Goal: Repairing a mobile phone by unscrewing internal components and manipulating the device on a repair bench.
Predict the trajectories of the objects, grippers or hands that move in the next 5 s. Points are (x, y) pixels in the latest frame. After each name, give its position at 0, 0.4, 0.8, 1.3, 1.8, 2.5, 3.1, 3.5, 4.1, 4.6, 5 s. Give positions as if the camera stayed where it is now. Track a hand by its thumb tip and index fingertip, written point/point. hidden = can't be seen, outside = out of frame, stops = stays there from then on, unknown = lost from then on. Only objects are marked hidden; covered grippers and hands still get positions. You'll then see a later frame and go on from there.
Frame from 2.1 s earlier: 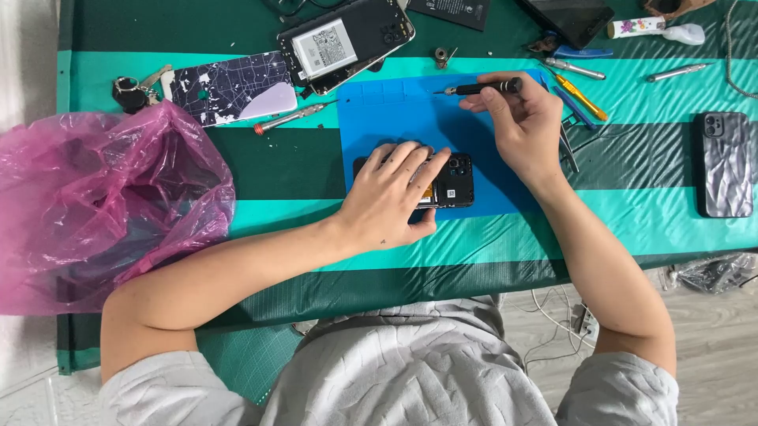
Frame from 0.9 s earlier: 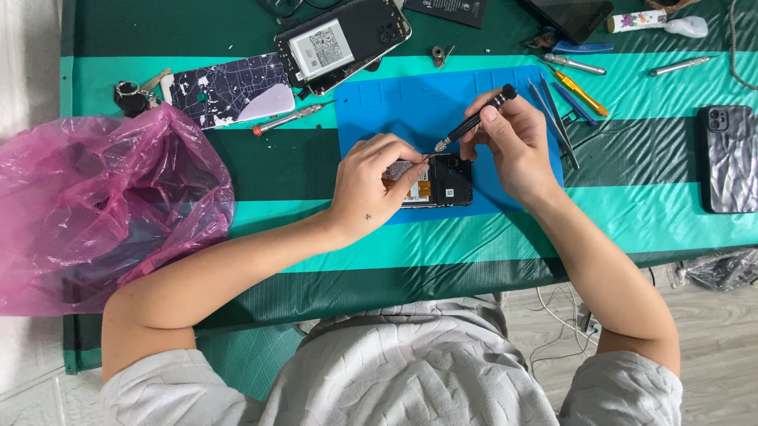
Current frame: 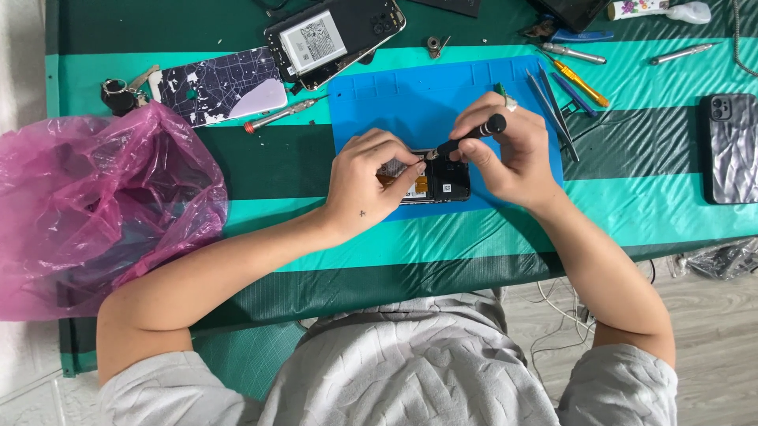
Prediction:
black precision screwdriver: (467, 137) (462, 138) (458, 141) (463, 138) (529, 132) (527, 178) (500, 153) (494, 153) (478, 154) (469, 139) (467, 142)
left hand: (418, 164)/(416, 168) (418, 163)/(417, 167) (418, 164)/(417, 168) (438, 196)/(426, 138) (436, 205)/(432, 137) (432, 195)/(446, 150) (432, 194)/(434, 141) (430, 194)/(435, 142) (432, 190)/(434, 141) (430, 195)/(431, 146) (431, 197)/(435, 152)
right hand: (462, 137)/(455, 136) (446, 150)/(472, 92) (438, 155)/(467, 97) (443, 154)/(478, 91) (506, 138)/(556, 90) (496, 183)/(573, 167) (481, 158)/(522, 121) (476, 156)/(511, 121) (473, 154)/(484, 130) (459, 145)/(464, 108) (464, 148)/(460, 121)

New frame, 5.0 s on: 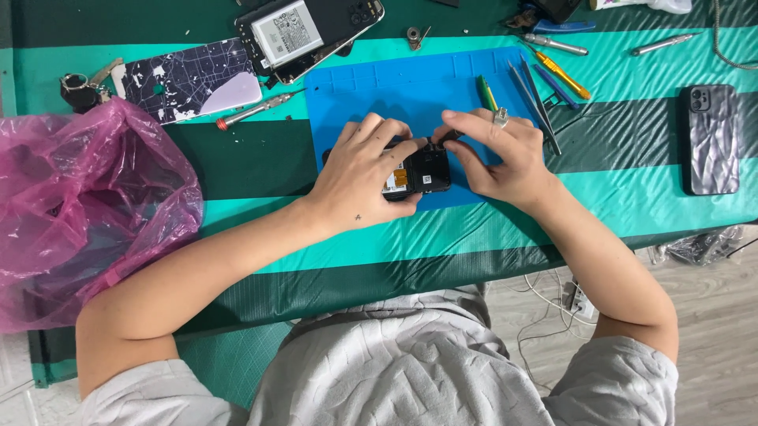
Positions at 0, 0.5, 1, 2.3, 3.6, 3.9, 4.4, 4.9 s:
black smartphone with exposed battery and orange flex cable: (390, 169) (390, 168) (389, 168) (389, 169) (381, 150) stops
black precision screwdriver: (450, 137) (446, 138) (442, 142) (468, 124) (464, 141) (470, 121) stops
left hand: (415, 194)/(418, 147) (414, 193)/(418, 145) (415, 193)/(419, 145) (416, 194)/(417, 144) (410, 165)/(402, 134) (417, 167)/(402, 130) (404, 173)/(404, 131) (404, 173)/(404, 131)
right hand: (447, 143)/(442, 116) (441, 136)/(440, 116) (432, 143)/(435, 124) (456, 129)/(477, 89) (453, 142)/(463, 118) (468, 121)/(490, 96) (464, 124)/(489, 100) (461, 126)/(485, 104)

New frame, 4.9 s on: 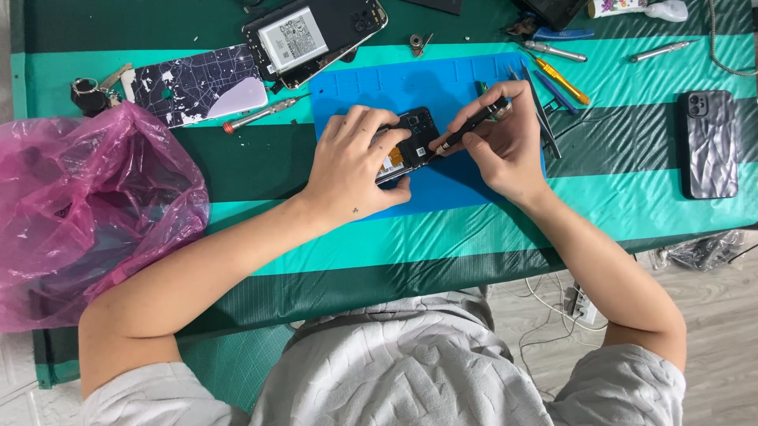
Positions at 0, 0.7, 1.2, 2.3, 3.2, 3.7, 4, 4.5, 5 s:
black smartphone with exposed battery and orange flex cable: (383, 153) (381, 153) (382, 153) (380, 152) (386, 152) (393, 154) (391, 153) (396, 156) (396, 161)
black precision screwdriver: (468, 127) (432, 151) hidden hidden (532, 107) (559, 95) stops
green plastic spudger: (482, 91) (459, 110) (468, 142) stops
left hand: (405, 176)/(405, 135) (398, 177)/(403, 140) (401, 180)/(406, 135) (400, 175)/(406, 133) (407, 179)/(415, 124) (407, 168)/(426, 153) (406, 170)/(418, 139) (404, 168)/(428, 156) (417, 170)/(433, 170)
right hand: (462, 130)/(484, 108) (432, 157)/(416, 130) (421, 159)/(416, 139) (438, 155)/(419, 136) (540, 85)/(563, 58) (569, 73)/(593, 50) stops

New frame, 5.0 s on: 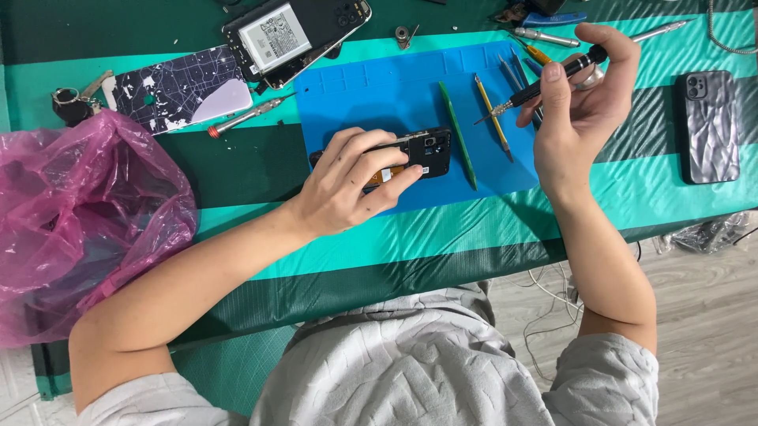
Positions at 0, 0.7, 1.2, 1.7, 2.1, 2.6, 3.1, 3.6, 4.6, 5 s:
black precision screwdriver: (542, 86) (541, 88) (538, 89) (535, 90) (534, 90) (535, 91) (539, 94) (481, 99) (507, 90) (506, 89)
left hand: (404, 168)/(419, 168) (404, 168)/(418, 168) (403, 166)/(416, 164) (402, 172)/(410, 156) (403, 168)/(417, 170) (404, 176)/(403, 148) (374, 135)/(386, 109) (348, 124)/(364, 112) (362, 190)/(374, 137) (357, 149)/(374, 131)
right hand: (554, 63)/(576, 38) (551, 64)/(574, 40) (548, 65)/(570, 42) (543, 68)/(565, 44) (543, 68)/(564, 43) (544, 67)/(565, 45) (551, 68)/(572, 47) (488, 82)/(505, 73) (517, 70)/(534, 55) (516, 67)/(535, 54)

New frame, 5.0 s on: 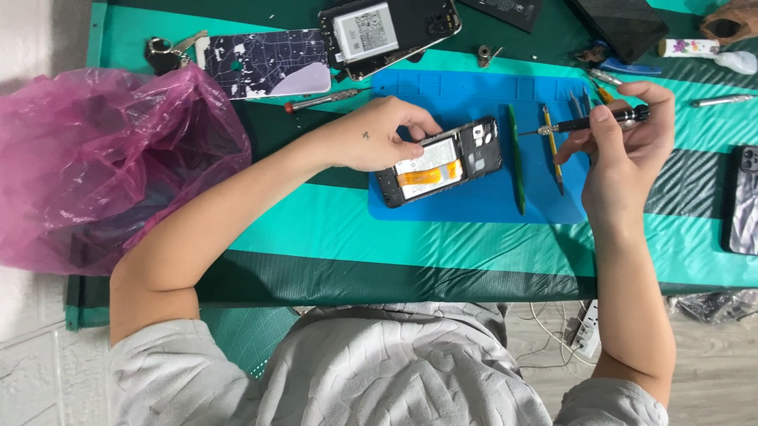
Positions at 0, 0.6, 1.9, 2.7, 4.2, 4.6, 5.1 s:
black smartphone with exposed battery and orange flex cable: (437, 161) (458, 90) (443, 83) (441, 77) (400, 70) (411, 75) (415, 79)
black precision screwdriver: (584, 123) (591, 125) (593, 121) (590, 122) (523, 128) (514, 124) (503, 123)
left hand: (422, 151)/(440, 137) (440, 122)/(446, 88) (430, 111)/(432, 80) (428, 111)/(429, 78) (389, 96)/(386, 64) (397, 98)/(397, 65) (402, 102)/(401, 67)
right hand: (600, 104)/(621, 96) (603, 107)/(632, 87) (608, 116)/(626, 90) (602, 113)/(620, 87) (524, 132)/(536, 142) (508, 130)/(514, 112) (492, 129)/(490, 77)

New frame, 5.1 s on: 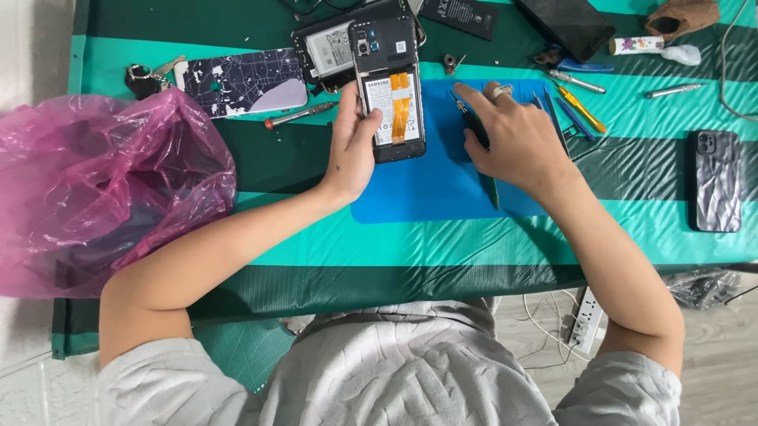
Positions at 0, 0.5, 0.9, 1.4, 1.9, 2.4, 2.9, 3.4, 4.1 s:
black smartphone with exposed battery and orange flex cable: (388, 89) (392, 92) (396, 94) (397, 95) (398, 96) (403, 97) (412, 100) (430, 111) (440, 114)
black precision screwdriver: (475, 124) (471, 127) (479, 130) (481, 129) (485, 129) (480, 159) (476, 155) (476, 159) (475, 167)
left hand: (378, 110)/(375, 78) (382, 109)/(385, 77) (385, 110)/(389, 79) (386, 113)/(390, 80) (386, 112)/(386, 82) (384, 105)/(400, 81) (392, 113)/(401, 86) (405, 122)/(420, 93) (406, 127)/(434, 105)
right hand: (466, 130)/(459, 82) (473, 137)/(452, 82) (487, 149)/(458, 92) (489, 143)/(466, 86) (487, 142)/(474, 74) (484, 178)/(444, 130) (464, 161)/(451, 123) (454, 142)/(444, 121) (456, 140)/(456, 130)

